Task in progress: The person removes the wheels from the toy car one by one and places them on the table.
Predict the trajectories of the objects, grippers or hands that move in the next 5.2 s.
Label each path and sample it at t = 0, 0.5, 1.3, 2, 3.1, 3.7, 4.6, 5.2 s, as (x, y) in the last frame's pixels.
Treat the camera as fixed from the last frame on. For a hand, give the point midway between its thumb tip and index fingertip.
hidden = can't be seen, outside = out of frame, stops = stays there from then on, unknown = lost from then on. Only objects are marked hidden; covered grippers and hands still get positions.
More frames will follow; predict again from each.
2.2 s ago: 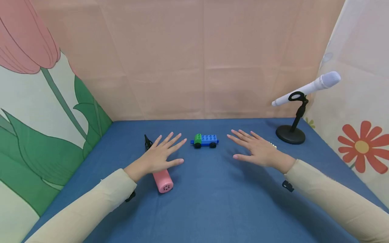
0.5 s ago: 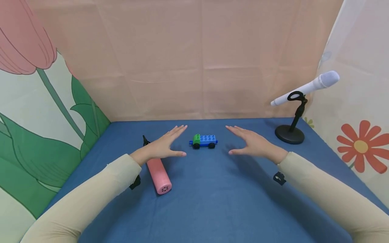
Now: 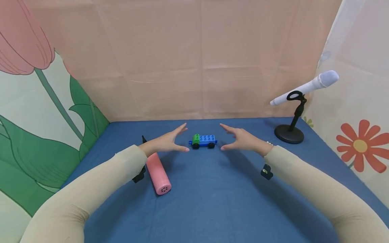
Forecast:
blue and green toy car: (203, 140) (203, 140) (204, 140) (203, 139) (203, 127) (202, 124) (195, 127) (193, 126)
black toy wheel: (211, 145) (211, 145) (211, 145) (210, 145) (213, 131) (212, 126) (205, 125) (200, 122)
black toy wheel: (196, 146) (196, 146) (196, 146) (195, 145) (197, 136) (196, 134) (189, 139) (187, 137)
left hand: (186, 135) (192, 137) (195, 140) (195, 138) (194, 128) (192, 126) (197, 122) (193, 118)
right hand: (218, 136) (214, 135) (210, 138) (210, 138) (209, 122) (207, 118) (198, 118) (200, 116)

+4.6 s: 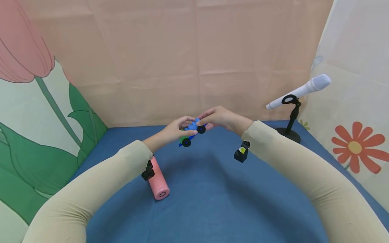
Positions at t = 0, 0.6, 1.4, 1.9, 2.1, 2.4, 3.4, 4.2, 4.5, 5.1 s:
blue and green toy car: (191, 130) (190, 130) (190, 129) (189, 130) (189, 129) (189, 129) (183, 128) stops
black toy wheel: (201, 129) (197, 125) (198, 124) (197, 125) (198, 124) (198, 124) (199, 123) (194, 135) (192, 141) (190, 156)
left hand: (194, 126) (190, 122) (191, 122) (191, 123) (191, 123) (191, 123) (182, 120) stops
right hand: (195, 122) (196, 120) (192, 130) (191, 131) (191, 131) (191, 130) (194, 126) (192, 134) (190, 140) (188, 153)

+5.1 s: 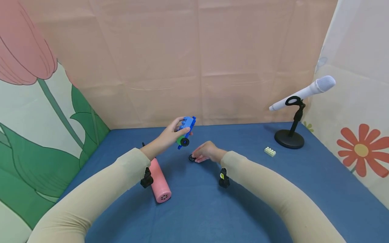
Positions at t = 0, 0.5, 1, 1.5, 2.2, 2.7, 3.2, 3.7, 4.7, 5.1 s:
black toy wheel: (185, 142) (186, 140) (186, 140) (186, 141) (188, 139) (187, 139) (188, 139) (191, 138) (198, 133) (206, 135)
right hand: (189, 155) (189, 158) (190, 155) (191, 145) (187, 144) (184, 145) (184, 144) (187, 143) (198, 132) (205, 134)

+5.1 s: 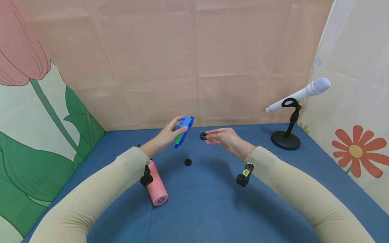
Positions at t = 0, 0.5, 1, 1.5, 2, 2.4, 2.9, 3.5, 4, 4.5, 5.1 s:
blue and green toy car: (184, 130) (183, 131) (183, 132) (183, 132) (184, 133) (186, 133) (190, 134) (192, 137) (193, 139) (194, 135) (197, 124)
black toy wheel: (204, 136) (205, 144) (203, 154) (203, 158) stops
left hand: (183, 121) (182, 122) (183, 124) (183, 124) (184, 126) (186, 126) (191, 128) (196, 132) (198, 134) (197, 131) (190, 134)
right hand: (203, 135) (205, 142) (203, 152) (203, 156) (202, 158) (203, 152) (201, 130) (198, 125) (199, 130) (200, 129) (205, 120)

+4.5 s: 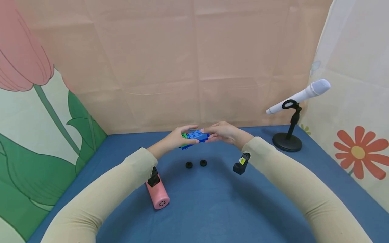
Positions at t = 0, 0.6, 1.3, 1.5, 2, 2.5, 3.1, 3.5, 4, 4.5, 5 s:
blue and green toy car: (194, 138) (197, 126) (191, 130) (190, 131) (191, 135) (195, 141) (192, 140) (192, 140) (194, 140) (192, 140) (191, 139)
black toy wheel: hidden hidden (186, 121) (188, 121) (194, 125) (201, 131) (201, 134) stops
black toy wheel: hidden hidden (201, 129) (201, 133) (201, 142) (204, 150) (192, 151) (189, 151) (191, 151) (189, 152) (188, 150)
left hand: (197, 133) (190, 136) (188, 128) (188, 129) (189, 133) (193, 139) (191, 135) (192, 136) (196, 138) (194, 138) (192, 136)
right hand: (200, 132) (205, 123) (198, 133) (197, 135) (198, 127) (197, 129) (197, 132) (196, 142) (197, 140) (197, 141) (195, 138)

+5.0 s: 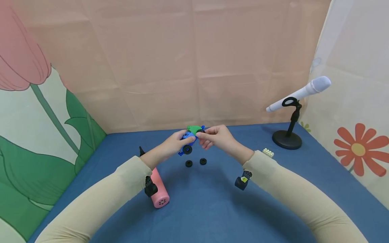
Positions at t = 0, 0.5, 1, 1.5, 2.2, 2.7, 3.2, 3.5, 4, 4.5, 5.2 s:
black toy wheel: (200, 133) (200, 133) (201, 134) (206, 137) (211, 147) (216, 158) (216, 160) stops
black toy wheel: (187, 149) (187, 150) (186, 148) (184, 147) (182, 148) (182, 150) (183, 151) (186, 152) (190, 149) (191, 148) (196, 148)
right hand: (195, 137) (195, 139) (196, 138) (203, 138) (210, 145) (213, 155) (214, 157) (216, 153) (209, 147) (194, 153) (192, 157)

